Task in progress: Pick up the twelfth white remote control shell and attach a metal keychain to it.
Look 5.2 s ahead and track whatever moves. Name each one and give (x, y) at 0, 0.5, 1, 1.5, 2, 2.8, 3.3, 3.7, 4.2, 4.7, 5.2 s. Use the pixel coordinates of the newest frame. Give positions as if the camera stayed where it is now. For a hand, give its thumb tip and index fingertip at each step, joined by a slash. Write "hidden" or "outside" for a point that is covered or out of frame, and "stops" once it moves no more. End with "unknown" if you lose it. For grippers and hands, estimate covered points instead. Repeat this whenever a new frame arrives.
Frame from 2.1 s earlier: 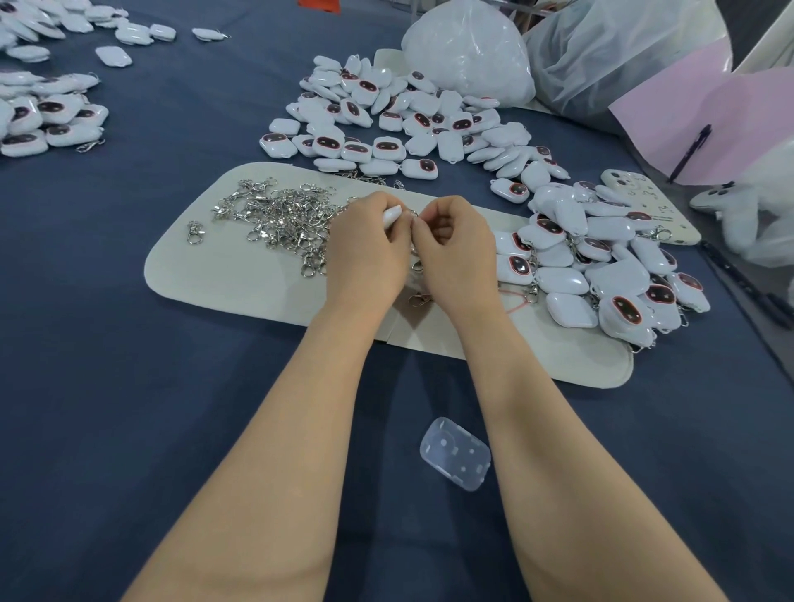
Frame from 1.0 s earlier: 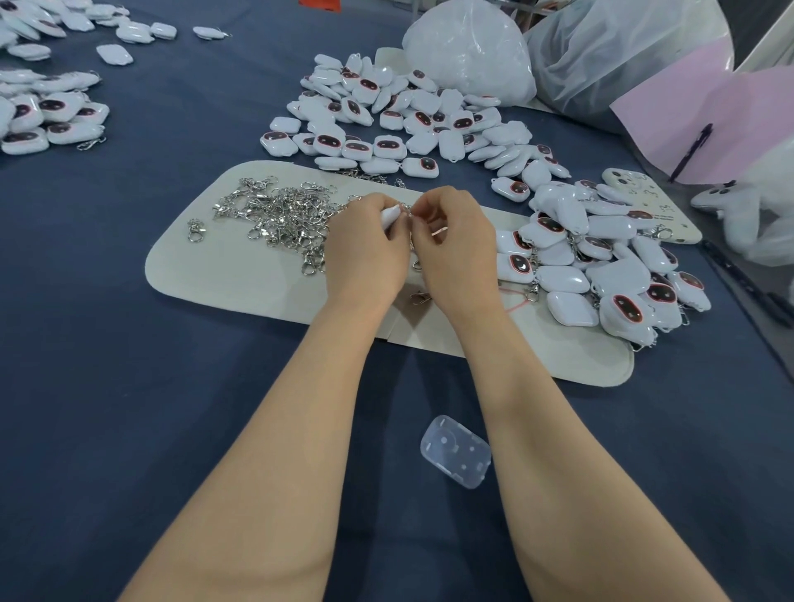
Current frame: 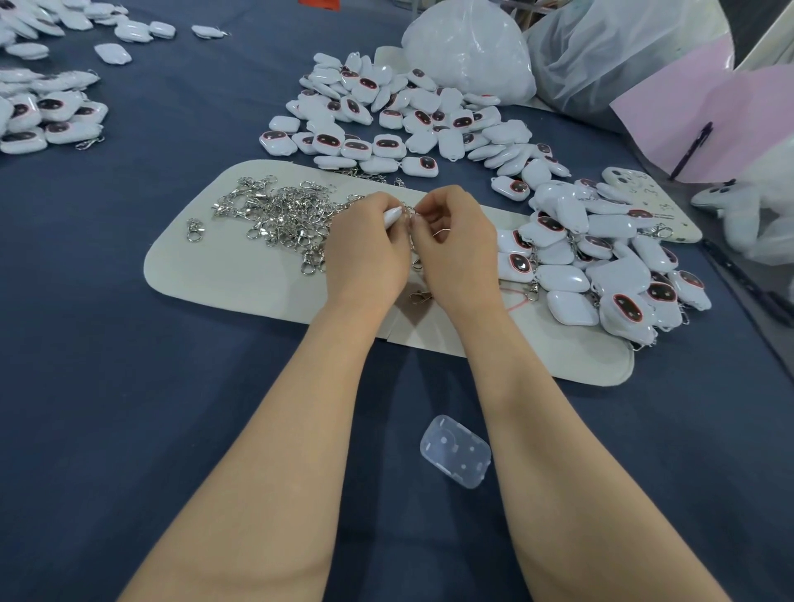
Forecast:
white remote control shell: (392, 216) (391, 219) (390, 220) (393, 218) (393, 219) (398, 221) (370, 209) (385, 216) (374, 211) (382, 212) (384, 212)
left hand: (397, 212)/(400, 214) (395, 212)/(398, 216) (399, 215)/(397, 228) (403, 210)/(400, 214) (411, 216)/(417, 213) (415, 213)/(421, 211) (397, 204)/(402, 204) (409, 208)/(410, 215) (403, 203)/(407, 208) (398, 199)/(400, 208) (397, 200)/(399, 209)
right hand: (419, 217)/(417, 210) (412, 223)/(415, 214) (421, 222)/(419, 217) (416, 218)/(416, 209) (428, 214)/(420, 205) (430, 208)/(440, 207) (411, 207)/(404, 209) (427, 200)/(418, 195) (416, 212)/(410, 196) (420, 205)/(417, 204) (418, 208)/(416, 204)

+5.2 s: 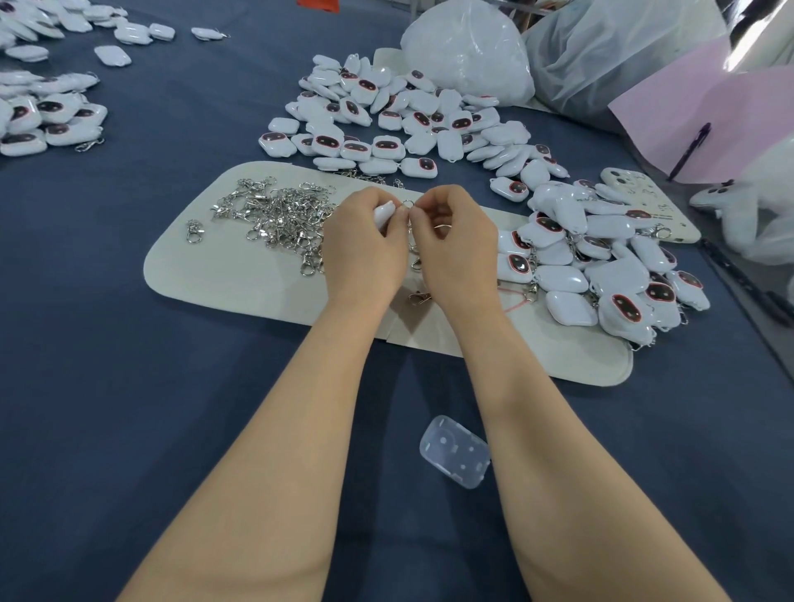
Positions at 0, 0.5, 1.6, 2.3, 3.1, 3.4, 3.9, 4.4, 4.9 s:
white remote control shell: (383, 213) (379, 217) (393, 216) (395, 225) (386, 227) (385, 225) (378, 221) stops
metal keychain clasp: (409, 206) (407, 210) (418, 225) (422, 232) (413, 219) (408, 214) stops
left hand: (396, 201)/(398, 210) (395, 209)/(401, 211) (404, 214)/(409, 205) (407, 224)/(416, 217) (405, 219)/(412, 224) (399, 215)/(404, 220) (398, 204)/(413, 219) (401, 211)/(413, 220) (396, 210)/(408, 221)
right hand: (417, 208)/(415, 205) (416, 216)/(412, 213) (430, 221)/(427, 223) (434, 228)/(430, 230) (421, 217)/(420, 213) (419, 214)/(410, 208) (411, 217)/(403, 209) (415, 220)/(407, 203) (410, 217)/(412, 204)

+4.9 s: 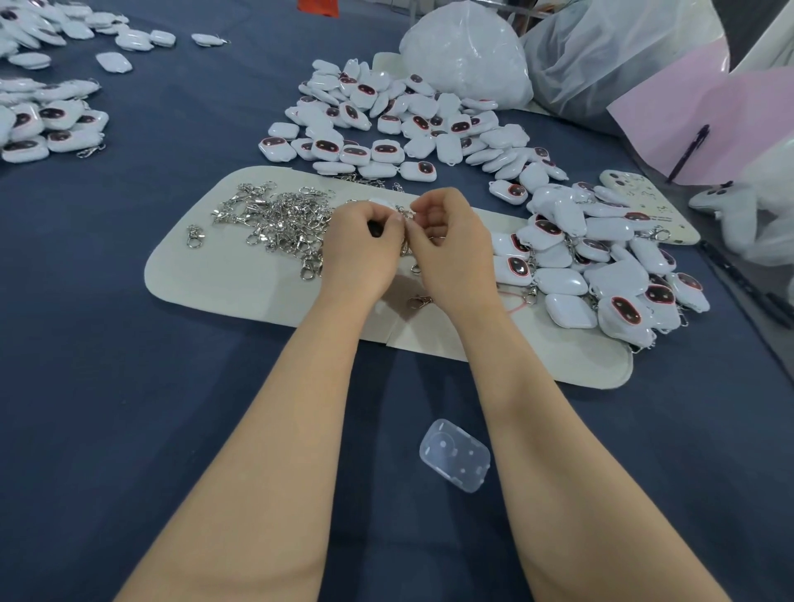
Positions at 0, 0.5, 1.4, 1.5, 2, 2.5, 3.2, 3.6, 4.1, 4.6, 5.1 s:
white remote control shell: (377, 222) (381, 210) (380, 188) (381, 186) (385, 200) (400, 219) (392, 226) (391, 221) (395, 226) (382, 206) (391, 211)
metal keychain clasp: (404, 213) (404, 214) (405, 207) (407, 205) (409, 211) (436, 219) (421, 228) (418, 220) (422, 204) (415, 215) (421, 192)
left hand: (395, 214)/(407, 225) (390, 213)/(395, 221) (383, 203)/(389, 206) (385, 200)/(392, 205) (390, 209)/(398, 215) (406, 215)/(407, 191) (402, 224)/(404, 203) (396, 216)/(403, 193) (399, 212)/(406, 216) (396, 199)/(381, 193) (398, 197)/(393, 199)
right hand: (409, 221)/(412, 208) (407, 220)/(413, 215) (402, 216)/(401, 217) (402, 214)/(398, 218) (413, 214)/(416, 212) (446, 215)/(447, 217) (431, 227)/(429, 225) (422, 228)/(418, 213) (425, 208)/(422, 203) (428, 212)/(418, 214) (425, 205)/(425, 199)

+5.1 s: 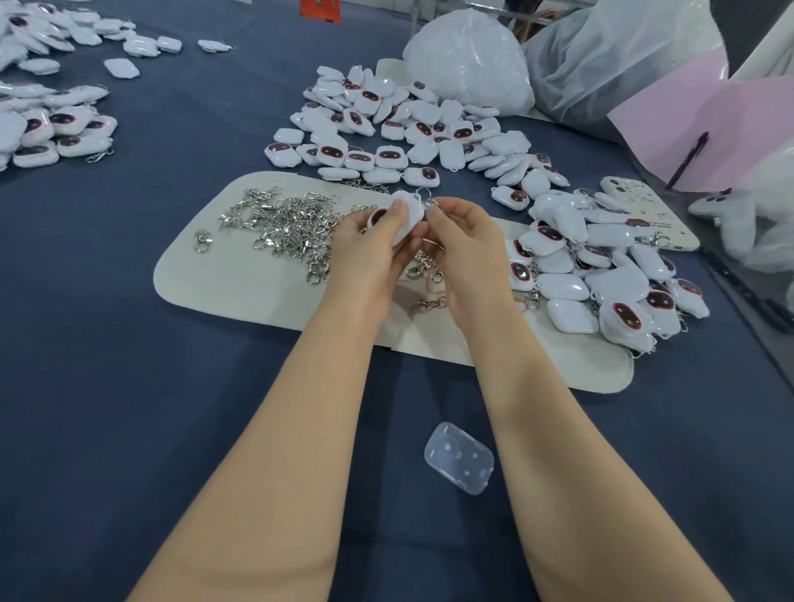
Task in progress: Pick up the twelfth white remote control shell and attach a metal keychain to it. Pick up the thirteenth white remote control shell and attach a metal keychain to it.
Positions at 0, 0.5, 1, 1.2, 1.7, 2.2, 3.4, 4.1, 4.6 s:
white remote control shell: (396, 217) (404, 220) (394, 208) (402, 216) (390, 212) (392, 219) (503, 187) hidden hidden
metal keychain clasp: (426, 199) (434, 199) (428, 213) (436, 209) (417, 225) (424, 210) hidden hidden hidden
white remote control shell: (510, 197) (510, 197) (510, 197) (510, 197) (510, 197) (510, 197) hidden hidden (479, 186)
left hand: (403, 204)/(397, 205) (410, 210)/(397, 208) (408, 198)/(402, 182) (411, 204)/(406, 200) (399, 203)/(390, 187) (395, 207)/(393, 208) (376, 202)/(373, 184) (433, 161)/(429, 149) (423, 163)/(425, 155)
right hand: (429, 212)/(429, 206) (440, 205)/(435, 202) (443, 211)/(434, 207) (447, 206)/(445, 203) (426, 221)/(419, 216) (434, 210)/(427, 206) (512, 190)/(519, 175) (476, 192)/(494, 183) (458, 193)/(466, 189)

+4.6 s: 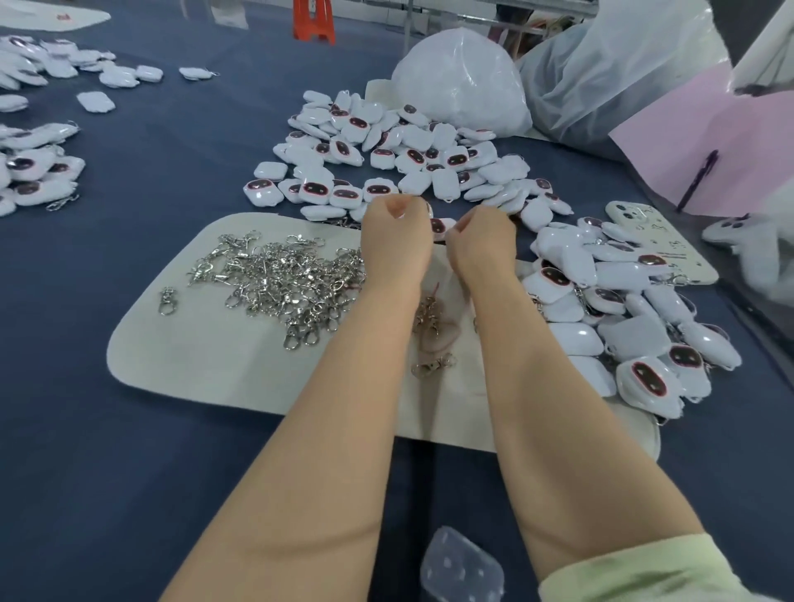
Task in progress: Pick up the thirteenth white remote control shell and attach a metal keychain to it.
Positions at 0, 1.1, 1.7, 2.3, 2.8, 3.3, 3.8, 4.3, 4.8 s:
white remote control shell: (476, 221) (370, 259) (375, 278) (374, 282) (365, 282) (368, 280) (381, 284) (368, 281) (365, 280)
metal keychain clasp: hidden (426, 310) (427, 292) (409, 274) (400, 277) (401, 277) (403, 279) (398, 270) (395, 267)
left hand: (414, 205)/(416, 195) (374, 251)/(376, 256) (387, 257)/(379, 267) (400, 263)/(398, 255) (393, 265)/(396, 270) (386, 258)/(394, 265) (393, 265)/(395, 263) (384, 262)/(389, 265) (382, 261)/(390, 268)
right hand: (454, 229)/(463, 222) (429, 276)/(437, 244) (456, 267)/(451, 257) (419, 260)/(413, 242) (427, 256)/(404, 240) (406, 258)/(397, 258) (412, 261)/(406, 262) (409, 260)/(403, 257) (404, 264)/(401, 257)

